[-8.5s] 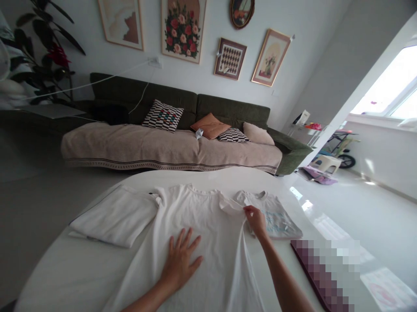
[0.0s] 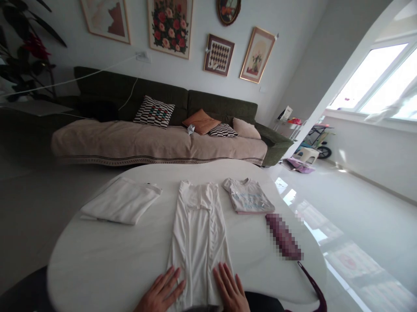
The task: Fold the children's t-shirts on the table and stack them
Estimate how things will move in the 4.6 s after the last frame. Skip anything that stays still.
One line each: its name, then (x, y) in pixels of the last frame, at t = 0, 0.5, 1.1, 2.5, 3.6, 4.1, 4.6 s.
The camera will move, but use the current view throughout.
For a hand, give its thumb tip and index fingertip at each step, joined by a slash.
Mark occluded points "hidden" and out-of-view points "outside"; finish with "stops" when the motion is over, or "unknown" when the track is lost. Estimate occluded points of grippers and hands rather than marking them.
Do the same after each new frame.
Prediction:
white t-shirt with pink cartoon print: (197, 243) (181, 250) (188, 229) (192, 226) (194, 251) (193, 245) (205, 239)
left hand: (158, 302)/(183, 286) (160, 284)/(169, 280) (176, 206)/(176, 205) (180, 223)/(185, 216) (183, 243)/(184, 227) (187, 219)/(186, 207) (173, 239)/(171, 234)
right hand: (226, 294)/(216, 272) (226, 269)/(216, 265) (214, 209)/(212, 207) (158, 265)/(157, 249) (213, 240)/(213, 226) (207, 228)/(210, 214) (220, 250)/(220, 244)

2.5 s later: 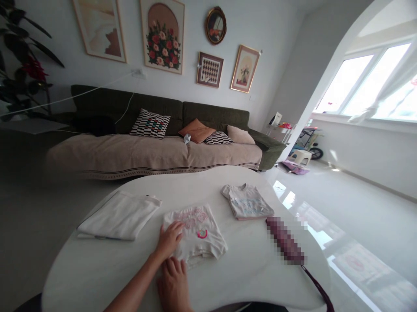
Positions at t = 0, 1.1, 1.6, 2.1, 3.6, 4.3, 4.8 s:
white t-shirt with pink cartoon print: (194, 233) (197, 258) (194, 253) (197, 251) (250, 199) (247, 201) (247, 201)
white number 7 jersey with navy trim: (120, 216) (120, 216) (120, 216) (120, 216) (120, 216) (155, 247) (181, 158)
left hand: (181, 233)/(186, 226) (185, 255)/(185, 238) (188, 228)/(186, 216) (175, 251)/(172, 246) (169, 216)/(169, 209) (168, 274)/(174, 266) (156, 262)/(155, 246)
right hand: (161, 280)/(159, 262) (215, 249)/(214, 234) (208, 237)/(211, 222) (223, 258)/(222, 253) (237, 206)/(239, 199) (189, 243)/(191, 236) (205, 147)/(208, 144)

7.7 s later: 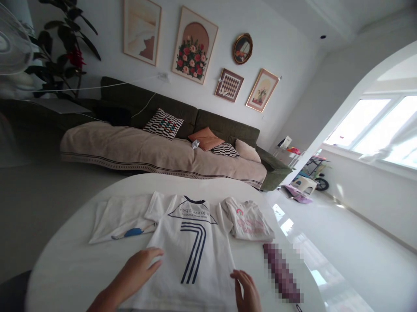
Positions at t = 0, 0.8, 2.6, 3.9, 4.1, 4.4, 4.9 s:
white number 7 jersey with navy trim: (190, 251) (187, 237) (191, 246) (199, 257) (199, 254) (197, 257) (196, 253)
left hand: (161, 265)/(165, 260) (179, 243)/(179, 226) unknown
right hand: (229, 277)/(223, 273) (203, 226)/(203, 218) (188, 212)/(192, 206) (163, 233)/(169, 218) (161, 237)/(167, 222) (209, 222)/(209, 216) (231, 228)/(228, 226)

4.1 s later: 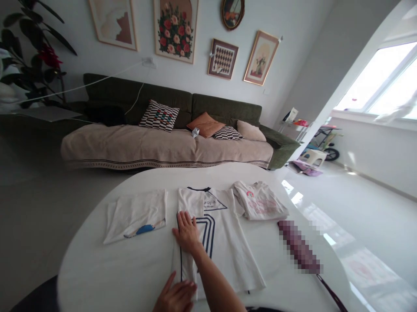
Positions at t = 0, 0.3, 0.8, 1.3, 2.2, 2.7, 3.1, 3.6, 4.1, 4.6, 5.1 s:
white number 7 jersey with navy trim: (214, 241) (212, 243) (211, 239) (203, 238) (201, 243) (201, 248) (201, 250) (201, 253) (201, 248) (210, 208) (206, 240)
right hand: (174, 230)/(178, 215) (219, 209)/(219, 203) (242, 211)/(240, 210) (195, 215)/(194, 209) (220, 303)/(212, 289) outside/(211, 282) unknown

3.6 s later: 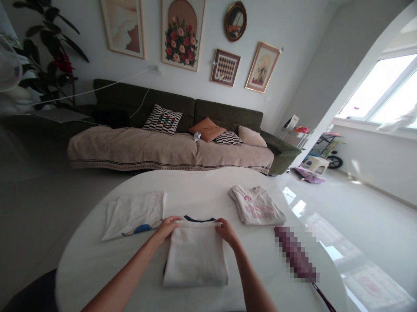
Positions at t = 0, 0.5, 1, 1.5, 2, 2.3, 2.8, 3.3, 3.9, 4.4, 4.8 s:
white number 7 jersey with navy trim: (196, 252) (196, 248) (205, 208) (201, 239) (203, 239) (199, 241) (209, 258) (191, 271) (190, 257) (192, 253) (192, 252)
left hand: (181, 222)/(183, 220) (181, 219)/(180, 213) (182, 207)/(182, 200) (181, 265)/(186, 253) (185, 272)/(194, 252) (186, 270)/(194, 253) (195, 236)/(205, 237) (177, 246)/(183, 235) (182, 263)/(189, 246) (193, 239)/(192, 222) (184, 221)/(188, 219)
right hand: (217, 226)/(214, 223) (217, 223)/(216, 219) (234, 220)/(233, 215) (218, 251)/(212, 251) (179, 214)/(179, 205) (194, 211)/(193, 209) (236, 264)/(236, 265) (198, 283)/(191, 277) (215, 257)/(219, 243) (208, 238)/(211, 224) (213, 228)/(213, 219)

